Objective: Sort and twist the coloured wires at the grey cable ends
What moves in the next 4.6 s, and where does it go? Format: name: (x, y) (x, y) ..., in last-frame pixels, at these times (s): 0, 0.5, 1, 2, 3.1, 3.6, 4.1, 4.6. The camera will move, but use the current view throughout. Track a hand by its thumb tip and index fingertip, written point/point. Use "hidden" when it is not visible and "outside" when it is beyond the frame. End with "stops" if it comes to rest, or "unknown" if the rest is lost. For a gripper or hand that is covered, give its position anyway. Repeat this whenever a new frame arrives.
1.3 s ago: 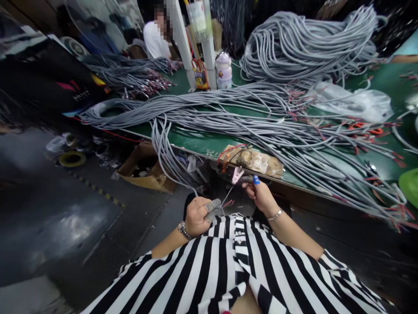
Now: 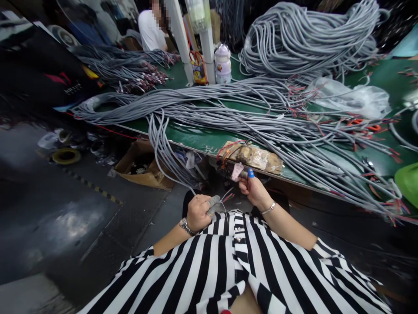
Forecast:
grey cable with coloured wire ends: (216, 204) (220, 197) (195, 163) hidden hidden hidden hidden hidden
grey cable with coloured wire ends: hidden hidden hidden (210, 108) (188, 192) (186, 195) (184, 195) (186, 188)
left hand: (217, 204)/(220, 200) (218, 198)/(222, 192) (214, 167)/(219, 161) (211, 109)/(209, 108) (217, 200)/(217, 205) (201, 204)/(203, 206) (217, 189)/(213, 187) (195, 195)/(200, 202)
right hand: (249, 169)/(238, 177) (253, 175)/(243, 181) (283, 159)/(284, 151) (278, 157)/(272, 153) (293, 152)/(288, 154) (240, 186)/(239, 191) (225, 181)/(223, 181) (206, 180)/(210, 184)

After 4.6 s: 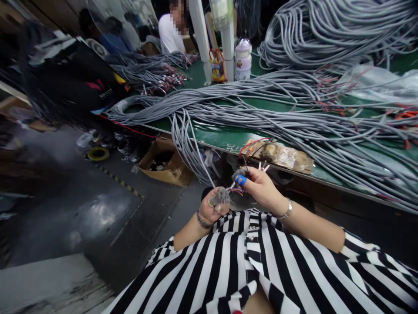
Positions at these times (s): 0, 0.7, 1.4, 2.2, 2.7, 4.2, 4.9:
grey cable with coloured wire ends: (213, 185) (205, 191) (206, 196) (212, 194) (215, 193) (209, 185) (208, 184)
left hand: (221, 192)/(225, 199) (224, 200)/(225, 198) (228, 210)/(230, 208) (223, 204)/(227, 204) (243, 212)/(245, 212) (224, 187)/(223, 185) (223, 185)/(223, 185)
right hand: (234, 177)/(237, 182) (240, 179)/(235, 189) (237, 190)/(245, 197) (235, 205)/(229, 203) (251, 209)/(254, 210) (231, 193)/(231, 186) (240, 192)/(241, 192)

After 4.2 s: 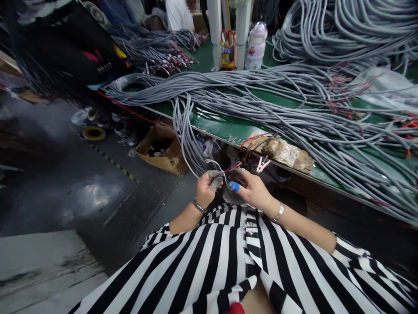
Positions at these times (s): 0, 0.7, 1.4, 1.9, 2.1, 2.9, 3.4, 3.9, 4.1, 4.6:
grey cable with coloured wire ends: (208, 174) (207, 174) (208, 175) (204, 176) (206, 178) (209, 182) (208, 182) (205, 183) stops
left hand: (223, 178)/(221, 176) (221, 176)/(221, 176) (225, 176)/(224, 178) (220, 176)/(217, 176) (223, 176)/(221, 178) (234, 187)/(230, 183) (231, 184)/(229, 182) (231, 188)/(228, 183) (232, 190)/(231, 185) (230, 186)/(229, 182)
right hand: (229, 184)/(230, 177) (238, 184)/(239, 184) (233, 194)/(233, 194) (232, 197)/(233, 198) (238, 193)/(235, 192) (244, 181)/(247, 173) (243, 182)/(243, 171) (250, 182)/(250, 169) (247, 181)/(248, 167) (250, 182)/(247, 177)

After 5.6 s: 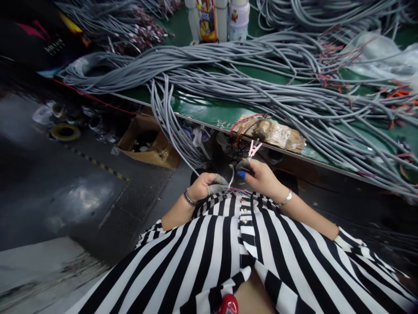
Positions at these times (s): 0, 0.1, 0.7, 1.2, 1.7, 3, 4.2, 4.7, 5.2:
grey cable with coloured wire ends: (199, 175) (199, 175) (201, 164) (212, 159) (213, 161) (214, 162) (196, 169) (207, 151) (215, 155)
left hand: (226, 190)/(227, 188) (226, 190)/(226, 187) (232, 160)/(233, 160) (246, 160)/(243, 160) (246, 162)/(244, 164) (245, 164)/(244, 163) (225, 172)/(226, 175) (236, 164)/(240, 160) (230, 174)/(237, 174)
right hand: (241, 174)/(238, 172) (246, 170)/(243, 169) (261, 147)/(251, 162) (261, 139)/(254, 154) (267, 138)/(252, 152) (261, 134)/(247, 148) (255, 153)/(249, 163) (255, 163)/(250, 171) (240, 173)/(246, 179)

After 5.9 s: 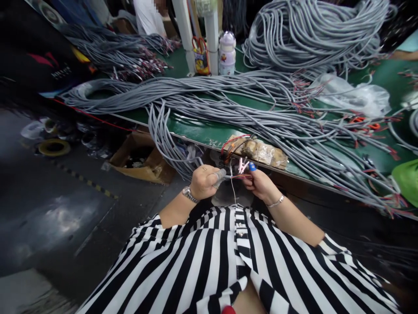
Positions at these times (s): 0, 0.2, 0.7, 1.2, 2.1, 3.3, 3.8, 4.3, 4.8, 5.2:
grey cable with coloured wire ends: (202, 166) (207, 160) (210, 160) (204, 169) (203, 175) hidden hidden hidden hidden hidden
grey cable with coloured wire ends: hidden hidden hidden hidden hidden (224, 106) (229, 72) (218, 157) (189, 174) (196, 175)
left hand: (221, 179)/(225, 175) (227, 175)/(231, 171) (229, 176)/(233, 173) (222, 187)/(230, 184) (219, 193)/(225, 189) (225, 114)/(226, 105) (235, 69)/(228, 70) (248, 207)/(246, 208) (215, 192)/(215, 198) (236, 193)/(232, 196)
right hand: (249, 163)/(244, 175) (248, 157)/(244, 171) (247, 154)/(243, 167) unknown

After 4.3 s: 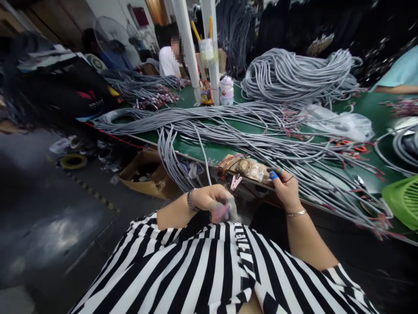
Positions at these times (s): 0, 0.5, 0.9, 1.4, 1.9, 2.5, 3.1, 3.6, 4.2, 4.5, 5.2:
grey cable with coloured wire ends: (208, 173) (186, 188) (193, 189) (194, 185) (190, 189) (182, 186) (188, 186) (195, 183) (200, 186) stops
left hand: (228, 215)/(232, 220) (208, 205)/(209, 212) (229, 208)/(226, 211) (219, 198)/(217, 199) (223, 209)/(223, 205) (211, 195)/(208, 193) (211, 193)/(210, 192) (192, 201)/(198, 206) (181, 188)/(186, 203) (188, 189)/(191, 203) (197, 195)/(202, 202)
right hand: (270, 173)/(267, 169) (266, 179)/(264, 175) (233, 204)/(233, 198) (232, 207)/(233, 212) (224, 207)/(225, 203) (238, 207)/(238, 207) (219, 220)/(228, 226) (210, 207)/(205, 188) (231, 206)/(232, 211) (222, 210)/(226, 215) (204, 201)/(211, 212)

